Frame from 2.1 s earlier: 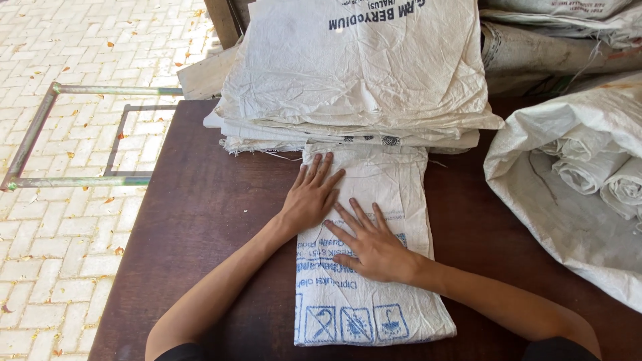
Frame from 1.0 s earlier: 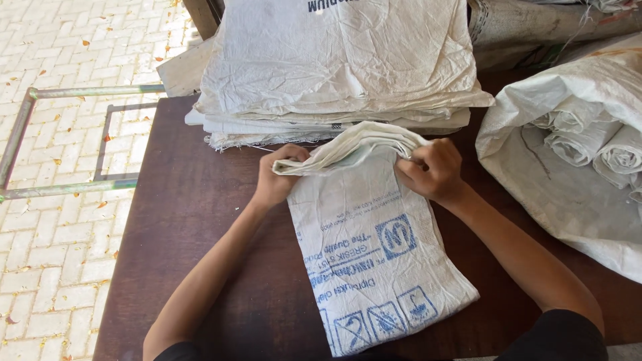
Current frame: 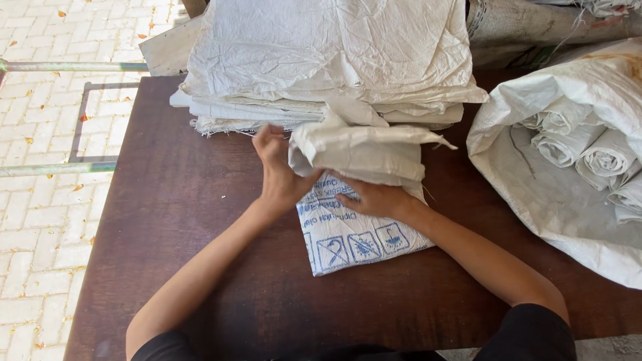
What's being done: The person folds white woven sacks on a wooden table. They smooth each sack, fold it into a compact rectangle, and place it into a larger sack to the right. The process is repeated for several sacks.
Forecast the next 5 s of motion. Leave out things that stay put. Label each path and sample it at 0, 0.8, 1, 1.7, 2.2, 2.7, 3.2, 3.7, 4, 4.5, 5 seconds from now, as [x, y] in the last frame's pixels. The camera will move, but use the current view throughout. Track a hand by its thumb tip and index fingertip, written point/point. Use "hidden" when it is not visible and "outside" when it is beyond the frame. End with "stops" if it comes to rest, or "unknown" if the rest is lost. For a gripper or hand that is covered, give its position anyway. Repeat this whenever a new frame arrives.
white woven sack with blue print: [361, 191] [347, 189] [349, 191] [343, 190] [345, 200] [344, 194] stops
left hand: [324, 161]/[290, 134] [287, 131]/[259, 116] [323, 169]/[311, 144] [321, 233]/[335, 173] [320, 245]/[344, 189] [330, 293]/[325, 263] [323, 273]/[323, 261] [308, 273]/[315, 266] [295, 267]/[309, 268] [290, 255]/[310, 251] [308, 257]/[318, 252]
right hand: [337, 202]/[328, 169] [348, 180]/[350, 142] [346, 180]/[349, 139] [346, 195]/[342, 163] [351, 189]/[345, 160] [364, 297]/[361, 266] [369, 275]/[367, 266] [358, 268]/[358, 258] [368, 278]/[368, 263] [372, 259]/[362, 251] [364, 260]/[363, 256]

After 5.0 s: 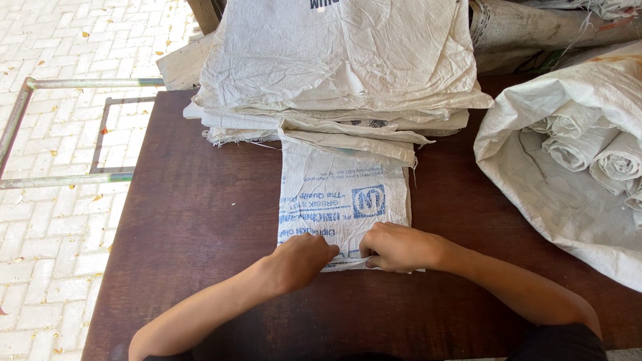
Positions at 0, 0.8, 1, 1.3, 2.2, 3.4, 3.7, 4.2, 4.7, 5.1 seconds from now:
left hand: [312, 264]/[323, 258] [301, 264]/[322, 255] [299, 262]/[319, 256] [294, 247]/[307, 250] [312, 261]/[314, 264] [311, 258]/[317, 244] [338, 257]/[315, 255] [341, 265]/[319, 256] [340, 269]/[332, 254] [338, 261]/[326, 250]
right hand: [368, 267]/[367, 263] [394, 261]/[391, 249] [397, 259]/[397, 247] [398, 253]/[397, 245] [399, 253]/[396, 257] [383, 253]/[387, 252] [378, 250]/[378, 245] [377, 253]/[386, 260] [378, 253]/[384, 249] [360, 268]/[369, 248]

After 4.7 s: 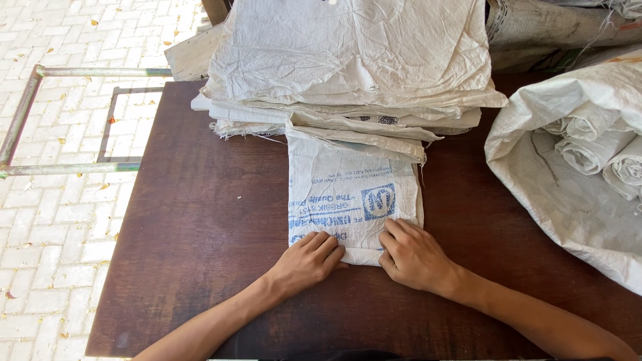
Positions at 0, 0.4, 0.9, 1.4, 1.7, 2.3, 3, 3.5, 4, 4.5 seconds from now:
left hand: [344, 266]/[337, 251] [342, 259]/[330, 248] [347, 255]/[325, 252] [345, 269]/[335, 251] [343, 263]/[332, 251] [339, 261]/[344, 236] [338, 258]/[339, 237] [331, 263]/[348, 248] [336, 257]/[341, 240] [331, 257]/[347, 237]
right hand: [383, 252]/[389, 248] [364, 267]/[374, 247] [361, 252]/[374, 247] [362, 254]/[372, 255] [363, 263]/[369, 246] [368, 251]/[368, 237] [361, 259]/[363, 239] [364, 260]/[367, 247] [362, 263]/[363, 241] [363, 257]/[363, 240]

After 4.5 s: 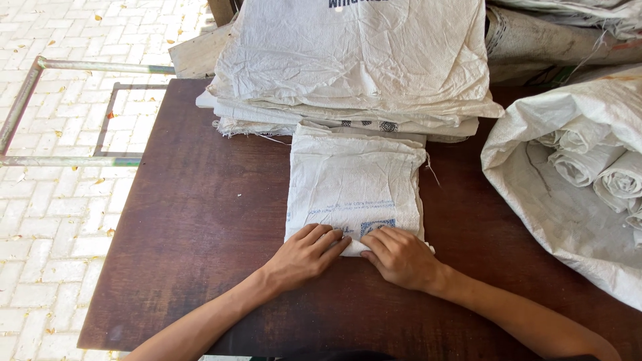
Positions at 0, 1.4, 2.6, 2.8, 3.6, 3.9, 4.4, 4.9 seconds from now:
white woven sack with blue print: [356, 198] [358, 205] [349, 210] [347, 210] [350, 216] [350, 217] [350, 226] [355, 231]
left hand: [331, 257]/[347, 238] [330, 259]/[352, 245] [323, 259]/[341, 242] [330, 266]/[339, 242] [336, 263]/[340, 242] [336, 269]/[341, 237] [326, 263]/[339, 243] [333, 271]/[347, 239]
right hand: [362, 257]/[363, 241] [364, 268]/[359, 245] [365, 273]/[363, 240] [363, 269]/[363, 246] [364, 275]/[364, 243] [366, 262]/[365, 241] [361, 280]/[364, 246] [368, 271]/[366, 251]

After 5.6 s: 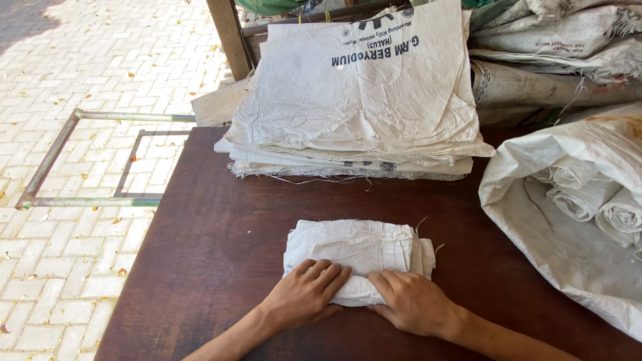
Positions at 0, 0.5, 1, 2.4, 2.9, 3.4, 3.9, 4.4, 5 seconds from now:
white woven sack with blue print: [356, 265] [356, 269] [358, 275] [363, 277] [363, 285] [368, 284] [366, 294] [361, 292] [359, 291]
left hand: [341, 310]/[347, 268] [340, 308]/[344, 269] [333, 304]/[344, 277] [335, 310]/[344, 268] [341, 317]/[347, 269] [340, 309]/[351, 269] [330, 316]/[352, 271] stops
right hand: [370, 310]/[370, 274] [369, 314]/[369, 276] [374, 321]/[371, 281] [376, 303]/[374, 271] [375, 315]/[372, 279] [379, 313]/[378, 265] [384, 324]/[376, 274] [377, 321]/[375, 267] [374, 319]/[372, 265]

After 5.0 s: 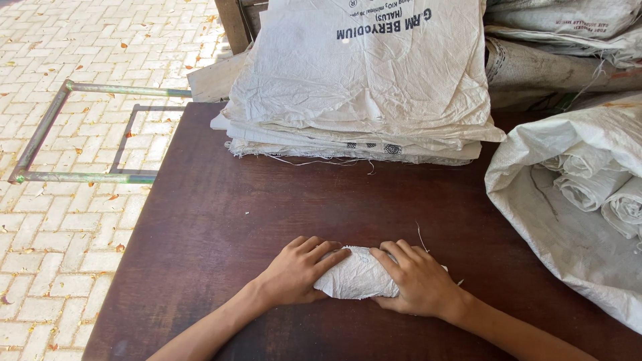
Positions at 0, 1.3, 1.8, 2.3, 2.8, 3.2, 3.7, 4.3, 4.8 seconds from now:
white woven sack with blue print: [359, 274] [533, 286] [610, 313] [613, 293] outside outside outside [562, 158] [562, 158]
white woven sack with black lettering: [363, 60] [363, 60] [363, 60] [363, 60] [363, 60] [363, 60] [363, 60] [363, 60] [352, 73]
left hand: [327, 295]/[348, 251] [456, 222]/[491, 231] [530, 218]/[586, 246] [533, 240]/[561, 237] outside outside outside [378, 153]/[376, 127] [334, 153]/[329, 121]
right hand: [374, 301]/[373, 248] [489, 339]/[510, 286] outside/[613, 323] [564, 348]/[635, 312] [629, 329]/outside outside [571, 166]/[602, 151] [371, 164]/[374, 135] [369, 136]/[361, 129]

